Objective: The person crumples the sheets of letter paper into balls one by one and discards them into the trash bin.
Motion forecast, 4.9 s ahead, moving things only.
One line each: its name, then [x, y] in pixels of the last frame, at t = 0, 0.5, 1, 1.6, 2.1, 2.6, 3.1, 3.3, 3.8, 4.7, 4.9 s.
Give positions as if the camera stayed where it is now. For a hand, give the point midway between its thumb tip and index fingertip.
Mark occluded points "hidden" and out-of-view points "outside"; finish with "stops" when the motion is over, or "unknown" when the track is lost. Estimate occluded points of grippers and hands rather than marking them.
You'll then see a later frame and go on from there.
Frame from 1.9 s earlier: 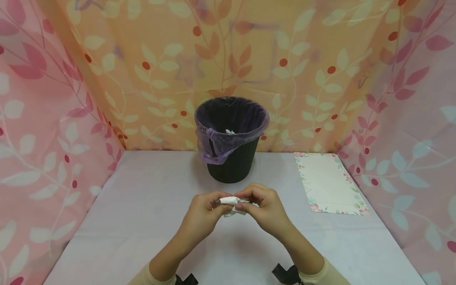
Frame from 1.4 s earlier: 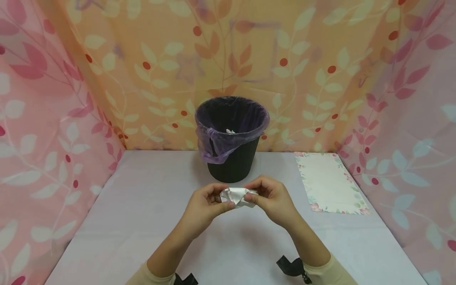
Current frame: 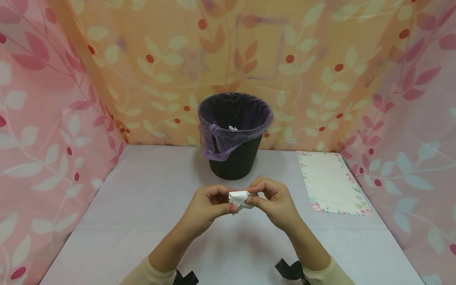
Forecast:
crumpled floral paper ball: [240, 199] [233, 201] [236, 207] [235, 197] [234, 197] [234, 195] [242, 193] [243, 201] [242, 208] [228, 193] [227, 196]
left hand: [238, 204] [225, 198] [230, 207] [230, 202] [232, 201] [232, 199] [238, 200] [238, 206] [239, 211] [228, 191] [227, 193]
right hand: [244, 201] [242, 205] [240, 210] [239, 199] [237, 198] [236, 198] [244, 192] [246, 199] [241, 205] [231, 201] [230, 203]

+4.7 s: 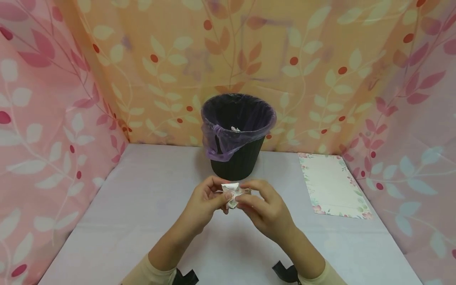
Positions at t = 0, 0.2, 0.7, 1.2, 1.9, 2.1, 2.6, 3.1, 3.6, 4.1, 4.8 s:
crumpled floral paper ball: [232, 194] [230, 197] [237, 200] [243, 198] [243, 198] [242, 202] [241, 200] [240, 196] [244, 196] [237, 190] [239, 198]
left hand: [231, 192] [230, 194] [234, 199] [241, 202] [239, 202] [239, 206] [240, 202] [241, 202] [243, 200] [232, 192] [230, 200]
right hand: [235, 202] [233, 204] [240, 204] [246, 204] [242, 199] [240, 205] [240, 205] [242, 194] [245, 194] [239, 194] [244, 198]

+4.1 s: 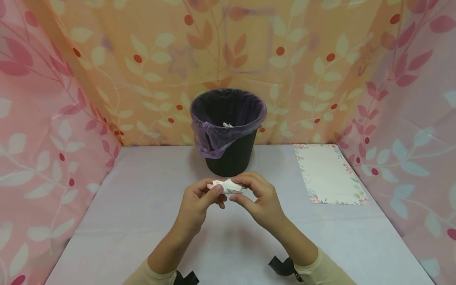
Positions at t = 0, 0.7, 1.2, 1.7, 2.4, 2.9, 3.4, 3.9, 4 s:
crumpled floral paper ball: [228, 187] [229, 194] [229, 188] [232, 193] [237, 177] [240, 174] stops
left hand: [224, 189] [221, 197] [221, 184] [227, 194] [212, 168] [198, 135] [197, 119] [201, 114] [201, 115]
right hand: [230, 191] [235, 194] [232, 197] [236, 200] [242, 184] [246, 180] stops

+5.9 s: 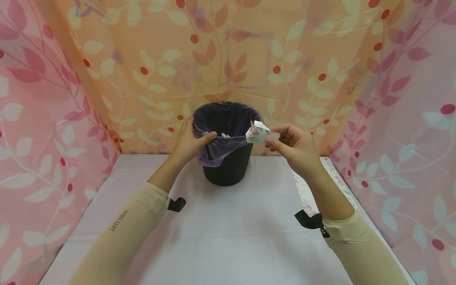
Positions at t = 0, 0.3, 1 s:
crumpled floral paper ball: [259, 134] [257, 121] [242, 95]
right hand: [267, 138] [265, 124] [248, 93]

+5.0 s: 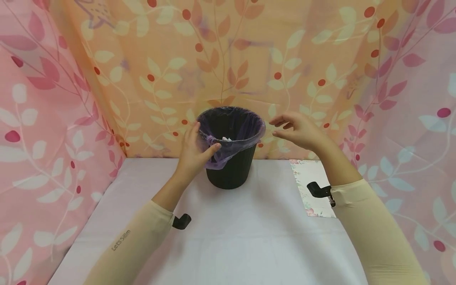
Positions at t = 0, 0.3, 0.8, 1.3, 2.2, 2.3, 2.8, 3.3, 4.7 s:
floral-bordered letter paper sheet: [316, 180] [316, 180] [316, 180] [316, 180] [316, 180] [316, 180] [316, 180] [308, 182] [286, 200]
left hand: [208, 133] [227, 143] [270, 175] [284, 189] [308, 200] [308, 201] [310, 204] [308, 207] [271, 222]
right hand: [272, 129] [282, 134] [300, 141] [314, 149] [332, 181] [334, 184] [333, 198] [327, 209] [319, 193]

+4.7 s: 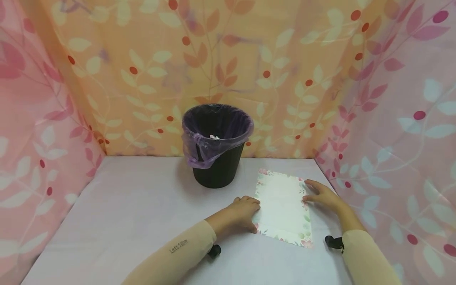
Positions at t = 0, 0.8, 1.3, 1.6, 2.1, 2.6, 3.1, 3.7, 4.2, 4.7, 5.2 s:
floral-bordered letter paper sheet: [283, 206] [278, 208] [276, 199] [272, 195] [261, 200] [246, 195] [226, 193] [224, 205] [227, 211] [222, 209] [218, 219]
left hand: [258, 222] [252, 223] [254, 214] [251, 213] [235, 221] [220, 220] [202, 190] [203, 187] [212, 211] [214, 206] [209, 201]
right hand: [305, 191] [296, 195] [294, 192] [291, 189] [284, 190] [270, 183] [254, 180] [247, 192] [246, 192] [236, 199] [225, 196]

